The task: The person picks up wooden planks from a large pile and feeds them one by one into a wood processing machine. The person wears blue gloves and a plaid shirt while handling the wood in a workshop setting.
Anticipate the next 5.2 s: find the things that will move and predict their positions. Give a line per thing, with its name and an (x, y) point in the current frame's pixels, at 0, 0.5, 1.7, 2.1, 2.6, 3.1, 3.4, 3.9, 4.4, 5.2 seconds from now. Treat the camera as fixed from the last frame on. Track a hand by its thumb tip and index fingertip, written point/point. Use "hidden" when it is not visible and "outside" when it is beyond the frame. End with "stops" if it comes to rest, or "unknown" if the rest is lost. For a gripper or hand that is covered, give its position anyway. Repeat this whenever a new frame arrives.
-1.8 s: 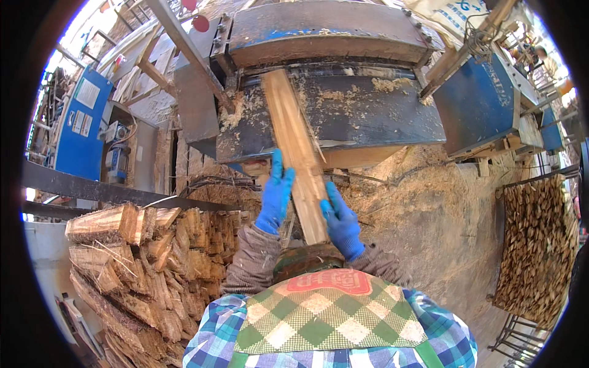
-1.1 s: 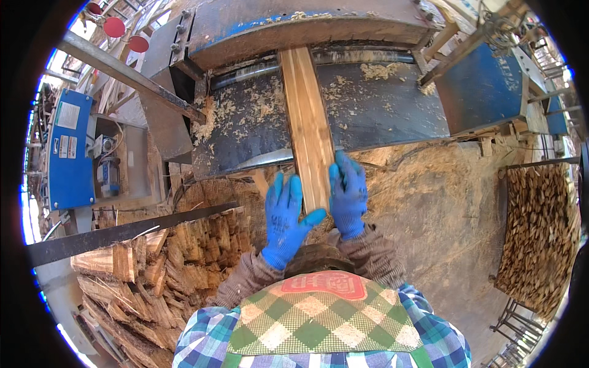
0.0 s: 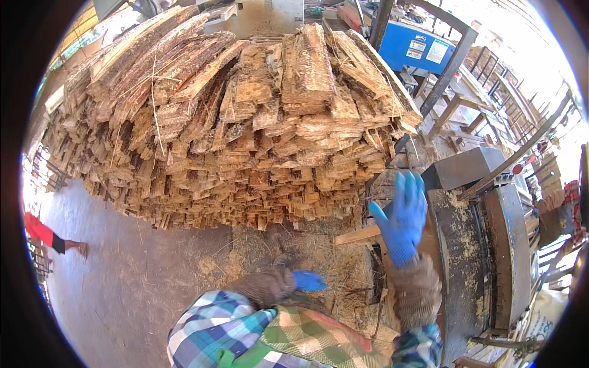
bundle of wooden planks: (306, 69) (252, 80) (419, 253) (403, 252) (437, 234) (438, 233) (434, 228) (437, 243) (441, 226) (440, 227)
wooden plank: hidden hidden hidden (417, 283) (452, 268) (464, 259) (480, 247) hidden hidden hidden
wooden plank: hidden hidden hidden hidden hidden hidden hidden (442, 264) (459, 269) hidden
left hand: (325, 289)/(325, 282) (264, 233)/(267, 226) (419, 250)/(423, 262) (395, 238)/(392, 260) (441, 223)/(435, 245) (442, 221)/(434, 243) (439, 216)/(434, 240) (443, 243)/(435, 252) (446, 212)/(441, 236) (446, 218)/(439, 236)
right hand: (375, 205)/(400, 173) (251, 116)/(232, 92) (372, 297)/(399, 289) (392, 305)/(402, 308) (442, 286)/(445, 290) (465, 273)/(474, 273) (462, 285)/(466, 284) (417, 284)/(429, 287) (440, 288)/(449, 290) (475, 266)/(475, 269)

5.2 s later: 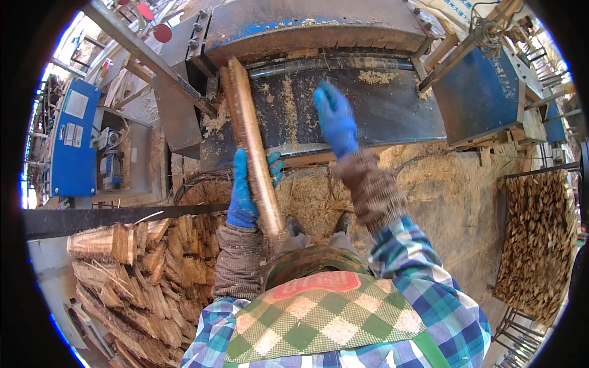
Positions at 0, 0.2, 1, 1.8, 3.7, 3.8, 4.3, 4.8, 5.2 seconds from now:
bundle of wooden planks: (253, 145) (268, 153) (251, 148) (279, 147) hidden hidden hidden hidden hidden
wooden plank: hidden (290, 150) (333, 101) hidden hidden hidden hidden hidden hidden
bundle of bark-edged planks: hidden hidden hidden hidden (117, 338) (119, 342) (236, 324) (270, 230) (287, 177)
left hand: (236, 155)/(264, 148) (277, 156)/(267, 146) (259, 177)/(243, 159) (280, 160)/(265, 143) (269, 362)/(261, 340) (268, 363)/(261, 339) (243, 334)/(233, 300) (307, 315)/(262, 258) (265, 188)/(290, 180)
right hand: (318, 94)/(323, 84) (304, 195)/(314, 165) (345, 122)/(351, 110) (313, 185)/(328, 158) (128, 337)/(106, 299) (134, 340)/(114, 302) (366, 328)/(363, 289) (362, 278)/(335, 251) (328, 232)/(307, 234)

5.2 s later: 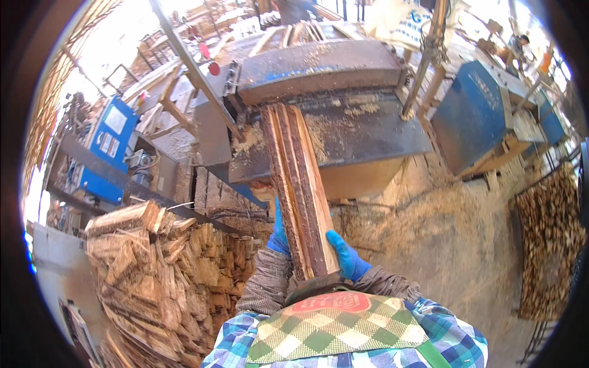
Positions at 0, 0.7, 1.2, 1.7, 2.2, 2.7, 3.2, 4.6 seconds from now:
bundle of bark-edged planks: (298, 189) (298, 188) (294, 176) (297, 180) (287, 196) (279, 174) (274, 176) (278, 174)
wooden plank: hidden (362, 157) (358, 129) (345, 94) hidden hidden hidden hidden
wooden plank: hidden hidden hidden hidden (326, 184) (324, 161) (318, 124) hidden
left hand: (280, 196)/(301, 196) (279, 194)/(308, 195) (287, 177)/(294, 176) (267, 192)/(284, 186) (275, 213)/(294, 209) (266, 183)/(286, 183) (256, 194)/(287, 192) (264, 183)/(287, 183)
right hand: (333, 235)/(314, 239) (377, 193)/(374, 197) (367, 152)/(375, 139) (360, 134)/(366, 127) (348, 225)/(355, 208) (344, 195)/(351, 183) (339, 129)/(349, 122) (345, 195)/(350, 181)

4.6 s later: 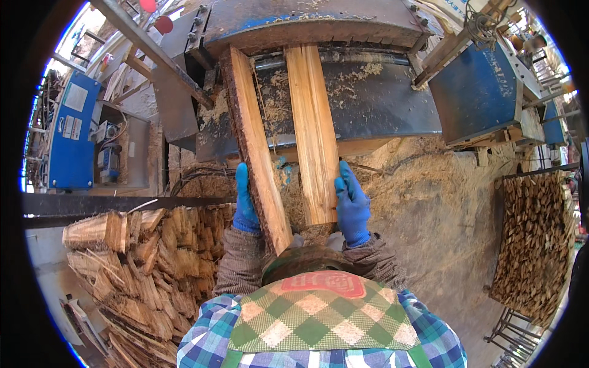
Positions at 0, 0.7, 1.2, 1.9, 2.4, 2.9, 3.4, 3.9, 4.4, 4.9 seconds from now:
bundle of bark-edged planks: (256, 152) (254, 153) (277, 162) (272, 149) (272, 154) (304, 152) (380, 136) (370, 94) hidden hidden
wooden plank: (314, 133) (297, 57) hidden hidden hidden hidden hidden hidden hidden hidden
wooden plank: hidden hidden (301, 158) (336, 114) (324, 71) hidden hidden hidden hidden hidden
left hand: (240, 166)/(267, 160) (231, 177)/(267, 162) (286, 170)/(267, 151) (277, 169)/(253, 150) (275, 165)/(255, 148) (301, 168)/(288, 152) (384, 229)/(365, 186) (380, 162)/(368, 128) (341, 179)/(321, 161) (296, 298)/(290, 290)
right hand: (338, 180)/(344, 162) (335, 95)/(345, 86) (321, 217)/(334, 189) (361, 148)/(369, 132) (357, 82)/(365, 78) (337, 206)/(344, 184) (399, 184)/(399, 170) (393, 125)/(398, 112) (372, 91)/(381, 77) (139, 271)/(104, 273)

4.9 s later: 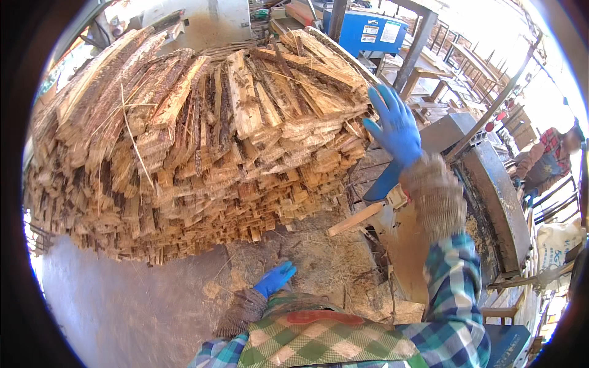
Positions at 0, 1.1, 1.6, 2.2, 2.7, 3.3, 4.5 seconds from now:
bundle of narrow planks: (308, 69) (377, 163) (422, 248) (449, 253) (455, 247) (454, 244) (440, 248)
narrow bark-edged plank: hidden hidden (435, 263) (465, 293) (474, 280) hidden hidden
left hand: (294, 270)/(290, 264) (379, 203)/(394, 196) (416, 247)/(412, 253) (449, 253)/(436, 255) (447, 260)/(437, 259) (440, 257)/(426, 260) (435, 255)/(435, 238)
right hand: (368, 122)/(374, 89) (359, 296)/(379, 263) (409, 296)/(417, 294) (446, 317)/(448, 316) (464, 305)/(471, 306) (487, 282)/(488, 297) (455, 302)/(457, 302)

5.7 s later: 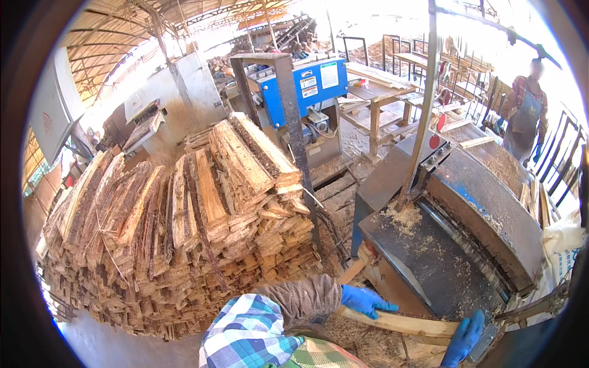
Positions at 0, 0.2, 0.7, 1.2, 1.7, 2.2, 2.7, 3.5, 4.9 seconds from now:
bundle of narrow planks: (405, 324) (395, 330) (431, 333) (452, 330) (466, 312) (491, 287) hidden hidden hidden
bundle of long planks: (253, 152) (253, 152) (253, 152) (253, 152) (253, 152) (253, 152) (253, 152) (253, 152) (390, 282)
left hand: (378, 321)/(400, 307) (368, 304)/(394, 307) (424, 283)/(434, 260) (422, 278)/(429, 257) (420, 278)/(428, 258) (428, 260)/(436, 239) (409, 237)/(412, 221) (297, 331)/(297, 321) (369, 301)/(400, 303)
right hand: (467, 325)/(481, 313) (422, 361)/(439, 339) outside (426, 365)/(440, 360) (453, 346)/(464, 340) (487, 320)/(495, 319) (488, 308)/(498, 306) (265, 232)/(265, 188) (360, 358)/(373, 337)

